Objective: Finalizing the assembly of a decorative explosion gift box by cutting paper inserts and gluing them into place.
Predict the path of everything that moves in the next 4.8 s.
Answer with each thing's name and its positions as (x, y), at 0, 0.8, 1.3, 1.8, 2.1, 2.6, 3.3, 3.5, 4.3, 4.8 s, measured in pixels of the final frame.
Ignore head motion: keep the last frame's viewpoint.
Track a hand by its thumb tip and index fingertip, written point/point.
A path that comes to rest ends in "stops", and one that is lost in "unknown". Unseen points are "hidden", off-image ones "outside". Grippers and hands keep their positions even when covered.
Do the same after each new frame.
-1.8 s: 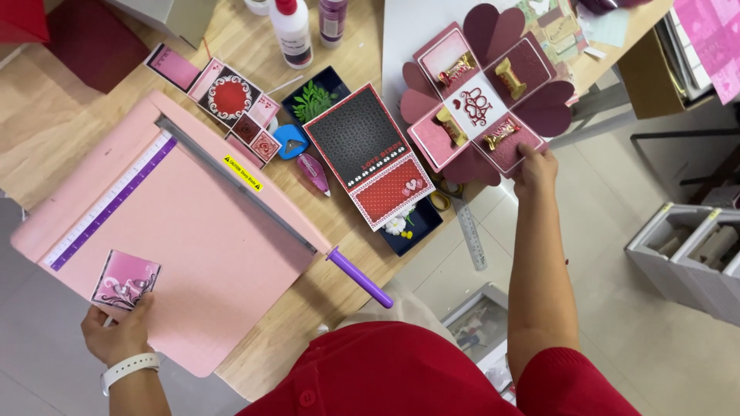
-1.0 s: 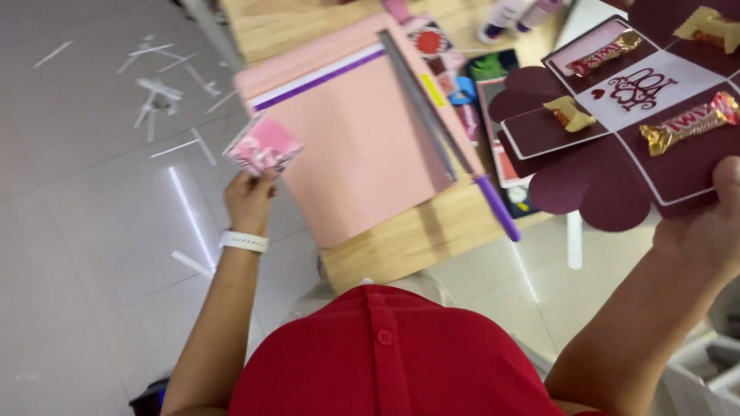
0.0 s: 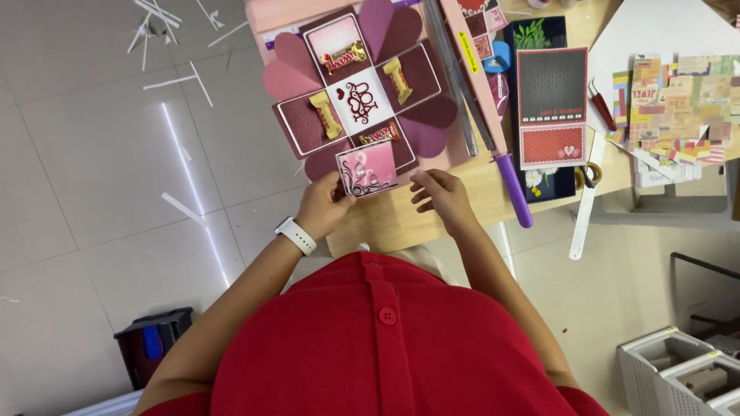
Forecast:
pink patterned square card: (368, 170) (461, 96) (438, 98) (447, 113) (396, 155) (385, 148) stops
left hand: (357, 198)/(353, 183) (387, 178)/(377, 128) (377, 184)/(386, 122) (377, 144)/(376, 103) (355, 114)/(339, 129) (370, 170)/(358, 120) (373, 176)/(357, 120) stops
right hand: (414, 176)/(413, 180) (472, 122)/(479, 113) (451, 123)/(453, 115) (455, 135)/(456, 125) (425, 163)/(425, 150) (413, 158)/(412, 149) stops

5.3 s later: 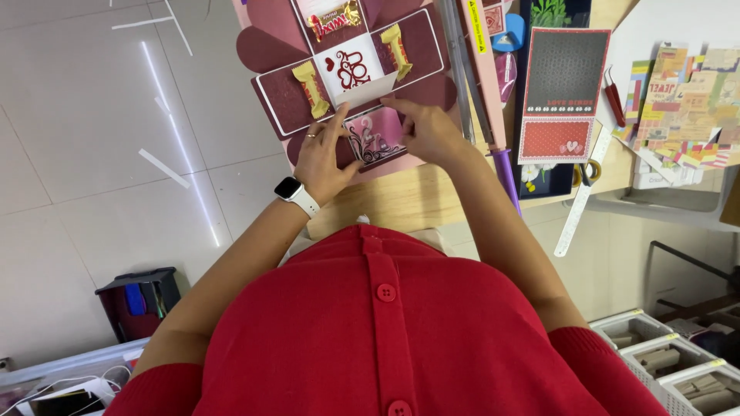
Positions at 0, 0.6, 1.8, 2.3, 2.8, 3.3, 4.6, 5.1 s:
maroon explosion gift box: (349, 69) (349, 70) (325, 23) stops
pink patterned square card: (376, 135) (376, 137) (346, 98) (348, 110) (385, 160) (407, 142) (405, 132) (405, 130)
pink tape runner: (506, 74) (506, 74) (506, 74) (506, 72) (587, 77) (482, 132) (405, 144) (390, 139)
left hand: (360, 167)/(344, 105) (360, 163)/(344, 107) (336, 135)/(327, 67) (329, 116)/(334, 84) (367, 162)/(379, 158) (383, 165)/(387, 146) (392, 171)/(383, 141) (389, 171)/(379, 141)
right hand: (404, 145)/(384, 106) (404, 145)/(387, 100) (373, 112)/(377, 75) (504, 74)/(513, 67) (590, 71)/(599, 63) (481, 139)/(484, 117) (401, 150)/(409, 138) (389, 148)/(396, 141)

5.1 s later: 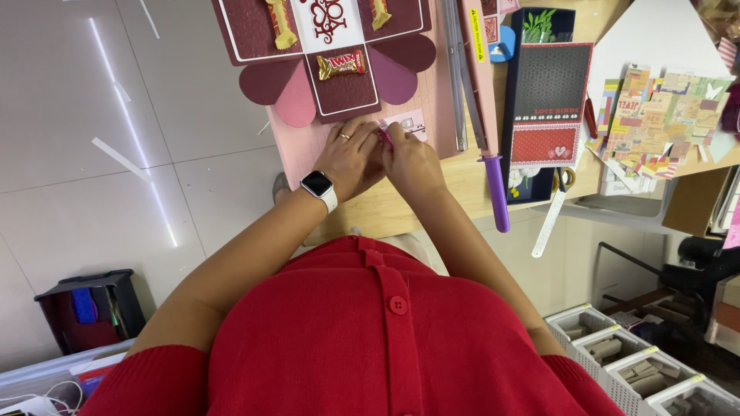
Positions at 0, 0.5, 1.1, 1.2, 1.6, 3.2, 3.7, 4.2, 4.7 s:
pink patterned square card: (404, 129) (406, 139) (406, 140) (406, 138) (401, 139) (407, 114) (414, 144) (371, 156) (365, 159)
pink tape runner: (386, 138) (403, 171) (421, 161) (423, 169) (420, 140) (494, 132) stops
white glue bottle with red cap: hidden hidden hidden hidden hidden outside outside (567, 49) (535, 61)
left hand: (385, 170)/(377, 140) (393, 169)/(389, 130) (392, 169)/(392, 125) (391, 169)/(392, 125) (389, 169)/(391, 124) (377, 116)/(390, 110) (400, 130)/(389, 104) (361, 138)/(354, 125) (356, 138)/(351, 118)
right hand: (386, 147)/(393, 141) (399, 175)/(405, 172) (412, 171)/(412, 162) (419, 173)/(420, 163) (418, 143)/(421, 130) outside outside (536, 86)/(561, 35) (488, 86)/(532, 29)

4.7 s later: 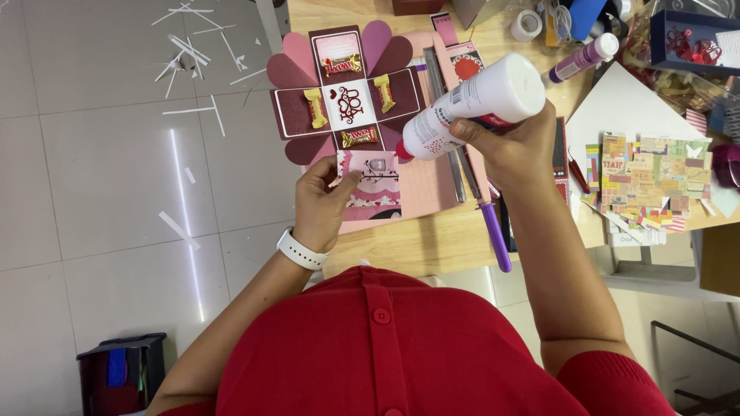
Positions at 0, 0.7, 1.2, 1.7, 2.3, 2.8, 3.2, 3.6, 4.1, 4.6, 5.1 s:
pink patterned square card: (370, 185) (371, 197) (376, 203) (379, 196) (373, 196) (373, 198) (372, 199) (374, 201) (375, 202) (370, 205) (350, 186)
white glue bottle with red cap: (474, 107) (578, 62) (688, 88) (499, 101) (470, 100) (468, 103) (472, 104) (440, 109) (408, 116) (404, 136) (405, 174)
left hand: (363, 169)/(359, 156) (358, 182)/(355, 184) (362, 184)/(394, 170) (357, 163)/(400, 164) (319, 159)/(395, 159) (320, 160)/(397, 160) (320, 158)/(395, 159) (319, 160)/(397, 158) (316, 164)/(395, 156) (301, 161)/(392, 149) (281, 145)/(379, 145)
right hand: (444, 123)/(468, 89) (583, 44)/outside outside/(697, 39) (500, 91)/(498, 76) (457, 95)/(457, 82) (452, 99)/(456, 84) (462, 100)/(463, 85) (422, 111)/(425, 90) (394, 122)/(395, 91) (395, 144)/(391, 114) (390, 194)/(392, 150)

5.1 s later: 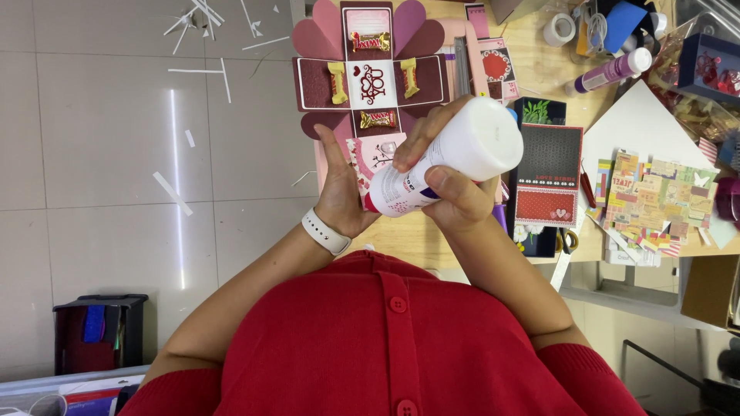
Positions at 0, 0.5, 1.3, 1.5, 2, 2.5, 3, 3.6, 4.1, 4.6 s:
pink patterned square card: (375, 165) (385, 182) (376, 161) (376, 161) (378, 161) (379, 159) (386, 166) (384, 160) stops
white glue bottle with red cap: (444, 158) (445, 131) (458, 157) (473, 148) (492, 144) (503, 132) (473, 125) (471, 122) (498, 111) (484, 97)
left hand: (310, 112)/(411, 127) (316, 115)/(411, 129) (318, 113)/(406, 113) (314, 117)/(399, 117) (312, 118)/(392, 128) (318, 122)/(393, 116) (327, 115)/(408, 114) (329, 113)/(396, 108) (335, 115)/(399, 106) (326, 116)/(401, 114)
right hand: (427, 176)/(433, 131) (431, 148)/(441, 108) (436, 173)/(445, 132) (449, 163)/(455, 127) (466, 151)/(474, 126) (484, 131)/(490, 106) (443, 125)/(460, 100) (445, 121)/(456, 98) (482, 105)/(493, 90) (458, 93)/(482, 71)

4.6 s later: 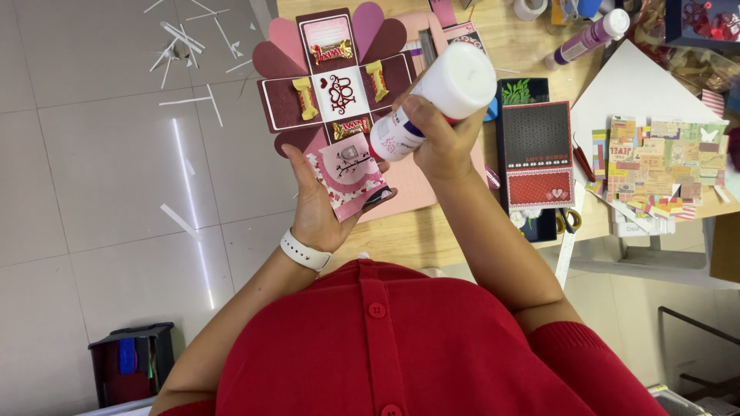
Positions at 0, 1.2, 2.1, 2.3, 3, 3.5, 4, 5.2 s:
pink patterned square card: (350, 176) (355, 148) (384, 187) (394, 192) (375, 197) (410, 119) (434, 106) (360, 143)
white glue bottle with red cap: (431, 103) (529, 39) (548, 38) stops
left hand: (279, 144)/(360, 128) (312, 117)/(362, 120) (380, 215)/(414, 173) (394, 202)/(431, 208) (379, 211)/(412, 223) (346, 192)/(346, 165) (344, 179)/(337, 177) (321, 145)/(314, 94)
right hand: (405, 102)/(427, 75) (547, 28)/(537, 24) (446, 70)/(440, 64) (378, 131)/(379, 128) (369, 171)/(371, 170) (439, 110)/(438, 108) (443, 118)/(432, 114) (386, 142)/(386, 144)

